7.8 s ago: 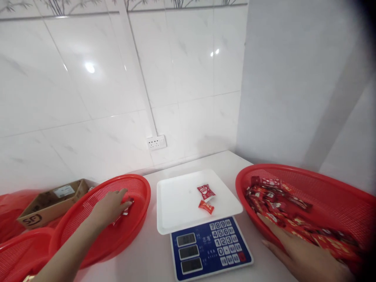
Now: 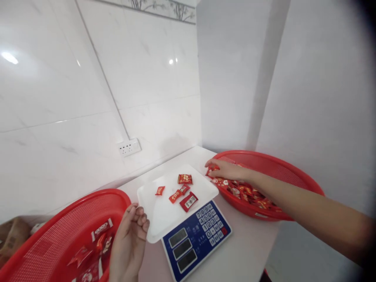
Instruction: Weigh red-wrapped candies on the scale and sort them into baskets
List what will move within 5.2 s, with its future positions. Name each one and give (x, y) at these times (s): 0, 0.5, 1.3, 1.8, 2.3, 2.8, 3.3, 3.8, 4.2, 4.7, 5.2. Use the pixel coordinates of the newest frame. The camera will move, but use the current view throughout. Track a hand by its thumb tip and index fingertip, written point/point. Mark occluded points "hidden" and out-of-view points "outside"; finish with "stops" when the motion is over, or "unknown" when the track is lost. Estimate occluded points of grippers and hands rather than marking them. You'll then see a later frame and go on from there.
small orange-red candy: (160, 190) (160, 190) (158, 192) (167, 197) stops
red candy packet with white pattern: (211, 169) (183, 184) (177, 187) (173, 188) stops
red plastic basket: (68, 241) (68, 241) (68, 241) (68, 241) (68, 241) (69, 263) (73, 254) stops
left hand: (137, 207)/(137, 205) (130, 208)/(131, 207) (131, 210)/(132, 209) (135, 211)/(135, 207) (141, 221)/(135, 209) (140, 226)/(137, 210) (136, 222)/(134, 208) (143, 218)/(139, 206) stops
right hand: (211, 174)/(205, 168) (181, 177)/(179, 174) (167, 193)/(159, 194) (180, 187)/(171, 191) (187, 182)/(175, 182) (176, 183)/(168, 185) (197, 179)/(188, 180) (223, 178)/(218, 177) (241, 171)/(237, 170) (209, 185)/(205, 181) (194, 191)/(189, 190)

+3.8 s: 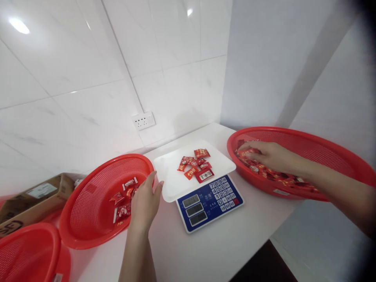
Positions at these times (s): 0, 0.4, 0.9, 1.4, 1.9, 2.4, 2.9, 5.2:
left hand: (161, 181)/(156, 172) (161, 180)/(157, 172) (164, 181)/(161, 172) (163, 181)/(160, 172) (164, 182)/(161, 172) (165, 182)/(161, 172) (163, 182)/(160, 171) (178, 183)/(175, 173)
right hand: (245, 152)/(239, 151) (268, 146)/(262, 145) (227, 158)/(222, 155) (209, 164)/(204, 163) (249, 149)/(247, 147) (237, 163)/(232, 158) (204, 170)/(200, 166) (242, 174)/(237, 163)

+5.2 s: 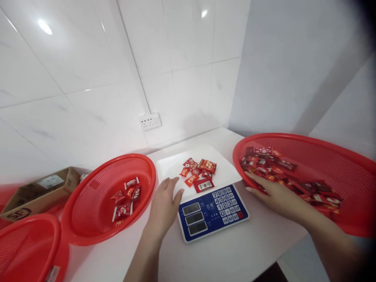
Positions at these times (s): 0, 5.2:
left hand: (179, 189)/(177, 178) (184, 184)/(186, 173)
right hand: (248, 185)/(244, 173) (254, 192)/(246, 178)

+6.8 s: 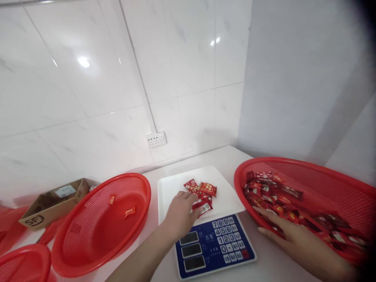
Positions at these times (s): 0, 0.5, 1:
red candy packet with white label: (203, 208) (161, 191) (135, 215)
red candy packet with white pattern: (192, 186) (192, 186) (196, 193)
left hand: (200, 208)/(198, 203) (161, 195)/(164, 195) (184, 199)/(199, 183)

